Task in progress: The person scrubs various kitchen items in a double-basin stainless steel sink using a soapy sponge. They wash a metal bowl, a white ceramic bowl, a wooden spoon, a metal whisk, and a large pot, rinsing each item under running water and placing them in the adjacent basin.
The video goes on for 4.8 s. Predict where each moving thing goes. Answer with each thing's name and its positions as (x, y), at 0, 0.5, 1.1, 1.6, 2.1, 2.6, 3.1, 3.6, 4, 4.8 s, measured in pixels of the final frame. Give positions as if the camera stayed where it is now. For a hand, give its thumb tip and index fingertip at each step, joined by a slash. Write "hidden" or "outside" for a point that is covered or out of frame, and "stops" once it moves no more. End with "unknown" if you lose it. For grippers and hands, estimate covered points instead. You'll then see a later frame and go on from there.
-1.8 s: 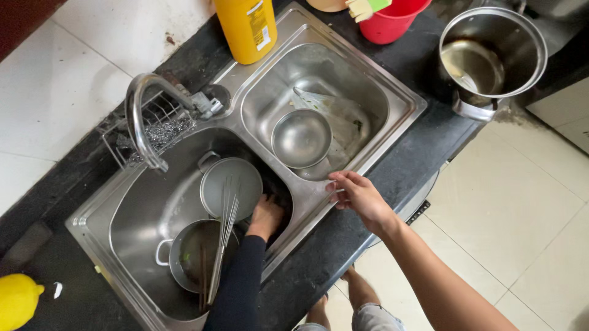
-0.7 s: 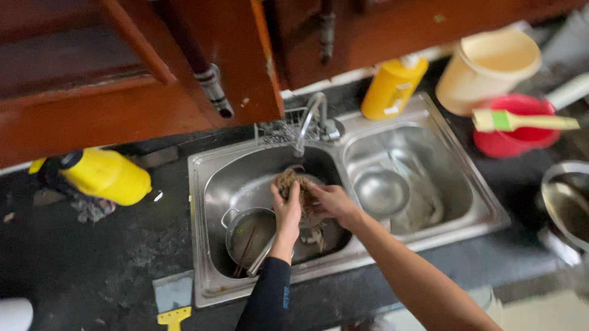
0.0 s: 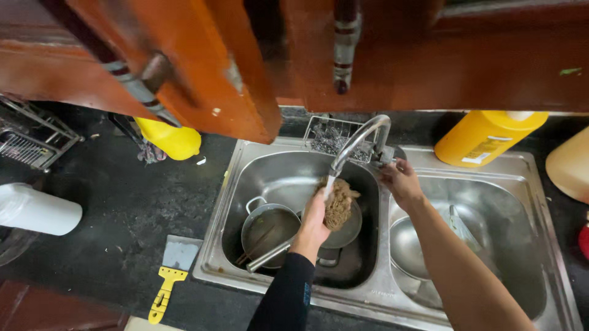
brown mesh scrubbing sponge: (339, 204) (335, 210) (330, 217) (313, 220) (429, 206) (491, 154) (476, 143) (461, 145) (359, 216) (311, 230)
metal bowl: (412, 247) (412, 247) (412, 247) (412, 247) (412, 247) (412, 247) (412, 247) (412, 247) (412, 247) (413, 230)
left hand: (327, 186)/(338, 187) (327, 198)/(325, 188) (335, 204)/(332, 189) (319, 208)/(315, 207) (422, 195)/(434, 192) (477, 140)/(489, 127) (452, 128)/(475, 112) (442, 129)/(475, 126) (358, 204)/(366, 211) (310, 221)/(315, 218)
right hand: (389, 165)/(389, 161) (328, 193)/(321, 188) (352, 190)/(359, 190) (385, 163)/(381, 175) (526, 175)/(528, 154) (558, 137)/(550, 120) (545, 120)/(536, 104) (552, 154)/(550, 137) (436, 270)/(450, 282) (433, 257)/(431, 256)

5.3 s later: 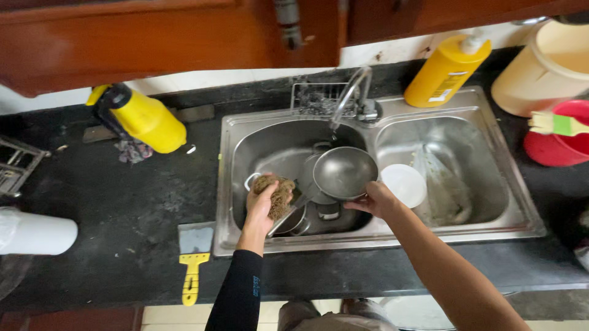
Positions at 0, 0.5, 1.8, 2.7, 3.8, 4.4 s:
brown mesh scrubbing sponge: (275, 195) (242, 201) (313, 178) hidden (321, 182) hidden
metal bowl: (345, 173) (302, 168) (303, 186) (327, 165) (318, 188) (318, 183)
left hand: (276, 181)/(274, 176) (230, 177)/(239, 180) (315, 183)/(316, 171) (331, 197)/(334, 192) (335, 195)/(335, 171) (313, 190)/(317, 169)
right hand: (362, 189)/(355, 188) (328, 180)/(332, 154) (337, 171)/(331, 163) (373, 121)/(369, 130) (350, 173)/(340, 172) (350, 169)/(343, 160)

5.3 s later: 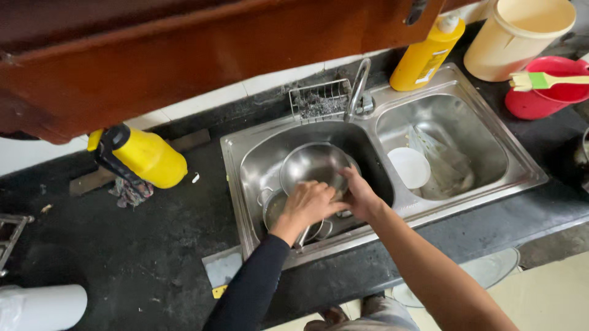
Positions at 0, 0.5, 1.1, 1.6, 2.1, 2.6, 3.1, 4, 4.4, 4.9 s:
brown mesh scrubbing sponge: hidden (331, 188) (348, 182) (336, 177) hidden hidden hidden hidden hidden hidden
metal bowl: (318, 174) (321, 181) (334, 172) (347, 174) (336, 161) (335, 174) (333, 165) (329, 168) (327, 177) (349, 172)
left hand: (345, 204)/(326, 198) (337, 202)/(343, 181) (365, 183)/(361, 170) (351, 194)/(347, 178) (357, 192)/(349, 185) (358, 201)/(353, 191) (339, 194)/(338, 190) (355, 189)/(353, 182) (344, 184)/(344, 165) (353, 201)/(348, 189)
right hand: (341, 170)/(337, 165) (352, 165)/(342, 161) (365, 157)/(352, 154) (375, 153)/(362, 151) (359, 158)/(354, 156) (355, 164)/(348, 158) (358, 163)/(353, 160) (352, 160)/(345, 160) (359, 158)/(348, 155) (373, 159)/(363, 153)

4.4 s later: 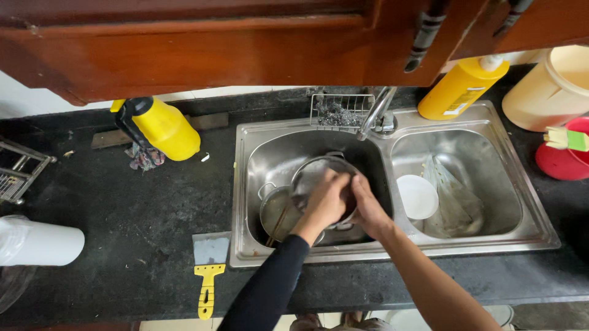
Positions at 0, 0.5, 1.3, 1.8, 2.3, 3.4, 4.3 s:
brown mesh scrubbing sponge: hidden hidden (299, 170) (298, 157) (310, 168) (366, 172) (397, 190)
metal bowl: (325, 188) (349, 189) (337, 189) (331, 178) (315, 195) (349, 195) (386, 182)
left hand: (340, 199)/(345, 181) (345, 218)/(343, 206) (311, 174)/(305, 162) (304, 161)/(297, 148) (299, 178)/(315, 166) (347, 173)/(361, 161) (413, 206)/(413, 197)
right hand: (360, 178)/(351, 172) (377, 181)/(368, 173) (361, 179)/(360, 165) (358, 180)/(355, 163) (338, 190)/(337, 181) (372, 185)/(372, 174) (433, 186)/(424, 180)

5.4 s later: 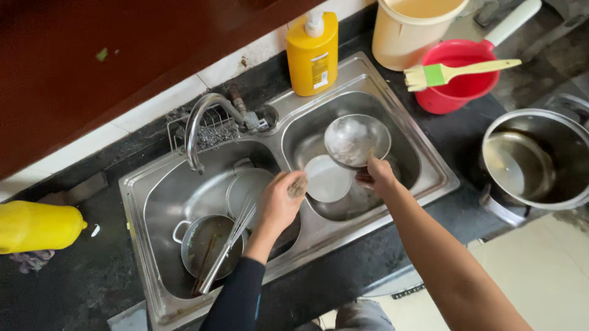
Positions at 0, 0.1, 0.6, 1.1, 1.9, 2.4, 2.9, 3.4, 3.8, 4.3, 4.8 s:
brown mesh scrubbing sponge: (296, 188) (290, 196) (282, 201) (266, 218) (257, 219) (194, 214) (193, 234) (205, 230) (215, 228) (218, 218) (213, 229)
white ceramic bowl: (327, 178) (327, 178) (328, 177) (330, 186) (319, 183) (247, 207) (168, 249) (200, 231) (208, 216) (200, 212) (218, 218)
left hand: (304, 191)/(303, 174) (301, 196)/(298, 181) (292, 200)/(287, 186) (276, 216)/(270, 203) (269, 219)/(265, 205) (208, 209)/(199, 201) (201, 248)/(200, 228) (219, 250)/(219, 232) (226, 238)/(230, 229) (238, 235)/(230, 225) (223, 243)/(231, 234)
right hand: (369, 155)/(360, 165) (364, 157)/(359, 163) (340, 187)/(339, 186) (348, 187)/(350, 185) (353, 186)/(341, 162) (276, 193)/(283, 182) (206, 217)/(206, 208) (229, 201)/(230, 190) (232, 189)/(236, 185) (232, 196)/(231, 194) (237, 188)/(238, 186)

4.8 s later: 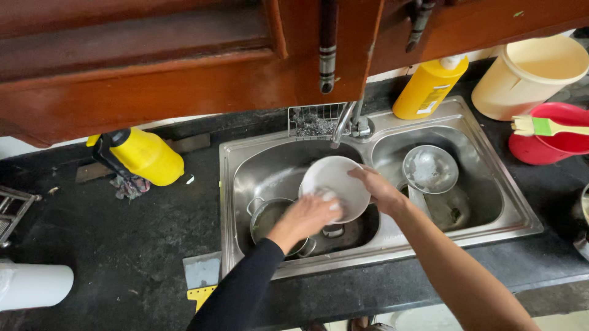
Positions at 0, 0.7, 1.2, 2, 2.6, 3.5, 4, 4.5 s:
brown mesh scrubbing sponge: (326, 198) (329, 202) (326, 186) (333, 176) (316, 221) (388, 189) (350, 200) (312, 194)
white ceramic bowl: (335, 188) (335, 192) (329, 174) (351, 193) (343, 193) (425, 182) (437, 169) (445, 170)
left hand: (332, 212)/(341, 207) (333, 214)/(340, 208) (339, 204)/(338, 200) (323, 191)/(336, 174) (324, 201)/(317, 195) (401, 185)/(390, 178) (362, 191)/(348, 188) (318, 184)/(312, 182)
right hand: (352, 169)/(346, 169) (351, 172)/(348, 166) (349, 173)/(346, 171) (356, 183)/(350, 165) (358, 197)/(353, 196) (436, 199)/(428, 201) (437, 181)/(437, 185) (412, 169)/(408, 167)

